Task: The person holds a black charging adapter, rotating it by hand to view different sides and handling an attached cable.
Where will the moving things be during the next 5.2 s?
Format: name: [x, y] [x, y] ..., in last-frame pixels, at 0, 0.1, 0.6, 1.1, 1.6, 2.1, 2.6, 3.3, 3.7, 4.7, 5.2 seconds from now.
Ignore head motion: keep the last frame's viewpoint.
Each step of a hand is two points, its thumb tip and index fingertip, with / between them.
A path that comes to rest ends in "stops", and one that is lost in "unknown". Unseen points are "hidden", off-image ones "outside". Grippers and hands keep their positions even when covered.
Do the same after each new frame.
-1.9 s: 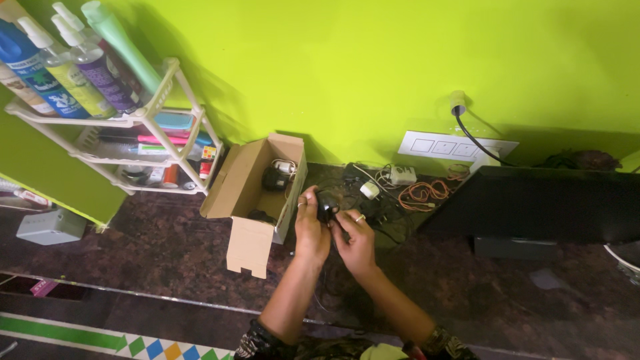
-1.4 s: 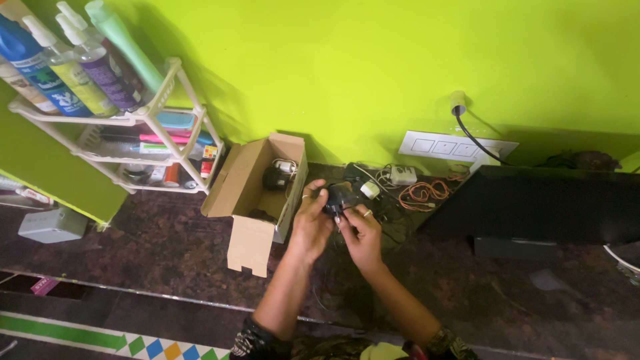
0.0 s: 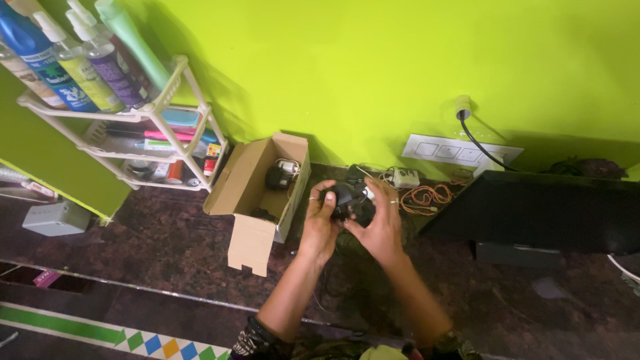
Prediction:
black charging adapter: [346, 200] [344, 202] [338, 211] [311, 197] [270, 177] [259, 187] [259, 189] [266, 186] [259, 185] [269, 187] [276, 189]
left hand: [330, 192]/[333, 183] [330, 192]/[334, 183] [332, 199]/[332, 188] [311, 195]/[300, 169] [253, 169]/[250, 162] [246, 195]/[246, 181] [253, 201]/[253, 195] [254, 199]/[252, 191] [254, 201]/[254, 198] [263, 201]/[261, 202] [264, 193]/[267, 181]
right hand: [347, 222]/[370, 183] [346, 228]/[356, 180] [333, 233]/[335, 186] [303, 220]/[302, 176] [263, 194]/[264, 162] [272, 191]/[261, 172] [268, 185]/[263, 178] [266, 186]/[269, 187] [263, 185]/[260, 179] [263, 184]/[262, 174] [353, 204]/[355, 195]

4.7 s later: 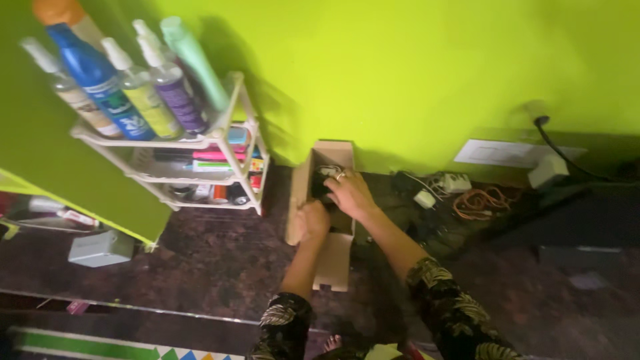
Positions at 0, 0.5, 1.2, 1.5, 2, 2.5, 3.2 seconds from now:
open cardboard box: [329, 201] [344, 204] [367, 200] stops
thin black USB cable: hidden hidden [405, 230] [408, 228] [409, 200] [427, 166] [426, 154]
left hand: [321, 212]/[318, 213] [331, 205]/[334, 192] [390, 234]/[391, 228] [388, 230]/[387, 229] [406, 197]/[410, 192] [412, 193]/[414, 192] [391, 165]/[391, 160]
right hand: [330, 196]/[328, 185] [418, 210]/[418, 201] [425, 221]/[425, 218] [426, 219]/[427, 215] [413, 210]/[410, 205] [446, 168]/[438, 169] [468, 157]/[461, 156]

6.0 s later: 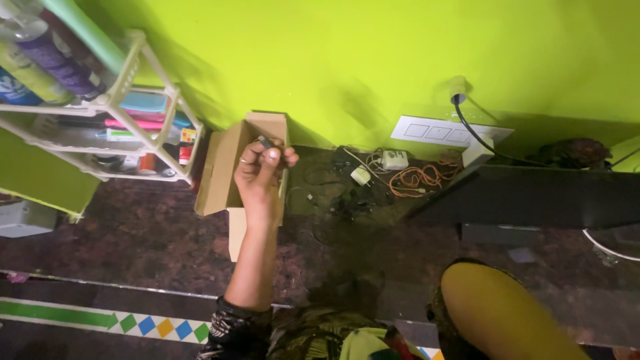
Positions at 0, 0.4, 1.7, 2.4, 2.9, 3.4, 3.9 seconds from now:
thin black USB cable: [272, 149] [269, 148] [312, 171] [324, 163] [326, 163] [322, 146] [300, 169]
left hand: [273, 150]/[272, 146] [270, 152]/[269, 146] [302, 168]/[295, 152] [317, 172]/[315, 159] [316, 170]/[314, 164] [302, 149]/[300, 137] [283, 139]/[288, 138]

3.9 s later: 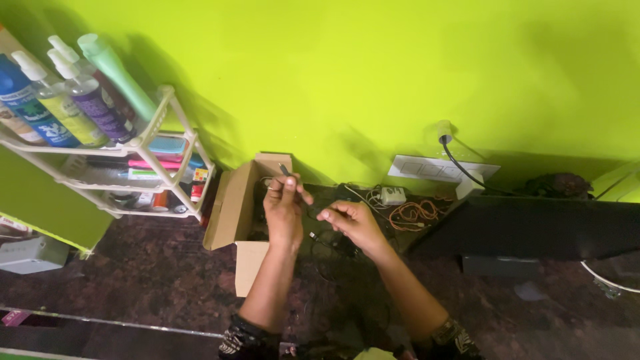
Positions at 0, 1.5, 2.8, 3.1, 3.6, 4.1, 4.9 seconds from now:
thin black USB cable: [306, 207] [337, 197] [334, 195] [337, 197] [328, 200] [316, 205] [317, 210]
left hand: [291, 179]/[295, 179] [320, 208]/[330, 191] [334, 202]/[337, 210] [337, 203]/[344, 213] [318, 195]/[329, 197] [300, 195]/[313, 193] [299, 187]/[312, 192]
right hand: [326, 213]/[321, 216] [344, 200]/[335, 203] [338, 196]/[343, 193] [341, 194]/[347, 192] [340, 198]/[340, 193] [332, 217]/[316, 201] [327, 223]/[326, 215]

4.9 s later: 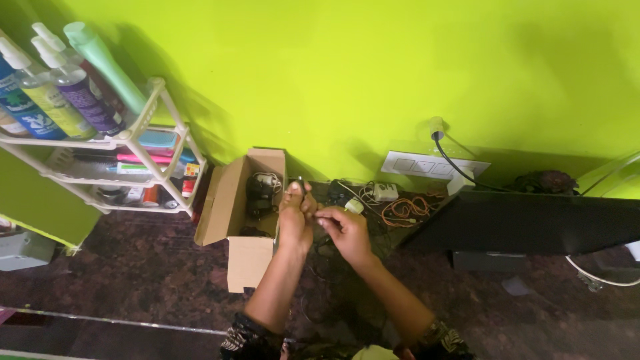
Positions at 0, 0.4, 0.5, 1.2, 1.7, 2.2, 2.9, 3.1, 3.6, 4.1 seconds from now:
thin black USB cable: [312, 207] [329, 189] [336, 191] [332, 193] [317, 187] [325, 183] [312, 239] [311, 243] [310, 242] [323, 245]
left hand: [294, 184]/[308, 188] [313, 197]/[315, 189] [315, 205]/[320, 197] [296, 218]/[298, 228] [275, 200]/[272, 199] [295, 198]/[297, 202] [302, 226]/[310, 225] [302, 227]/[307, 227] [302, 223]/[306, 223] [325, 237]/[326, 231]
right hand: [322, 220]/[320, 212] [358, 201]/[358, 193] [364, 195]/[365, 189] [372, 181]/[375, 176] [363, 182]/[364, 177] [358, 185]/[359, 172] [324, 238]/[321, 235] [319, 248]/[319, 246] [317, 255]/[319, 254] [325, 250]/[321, 256]

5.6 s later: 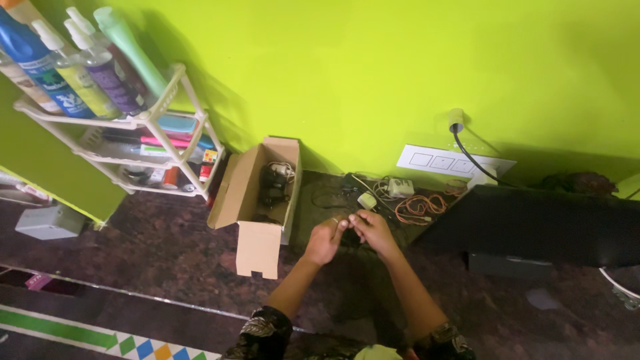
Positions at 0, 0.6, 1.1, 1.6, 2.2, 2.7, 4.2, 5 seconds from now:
thin black USB cable: [348, 227] [344, 224] [341, 230] [325, 227] [325, 229] [326, 233] [336, 246] [339, 243]
left hand: [345, 222]/[345, 223] [342, 227]/[345, 218] [337, 223]/[339, 220] [319, 211]/[326, 217] [318, 208]/[326, 210] [322, 210]/[329, 214] [342, 233]/[336, 232] [338, 239]/[341, 229]
right hand: [352, 217]/[353, 227] [350, 216]/[350, 225] [348, 220]/[346, 227] [333, 235]/[331, 226] [333, 242]/[327, 230] [332, 244]/[328, 233] [334, 246]/[329, 246] [341, 240]/[337, 241]

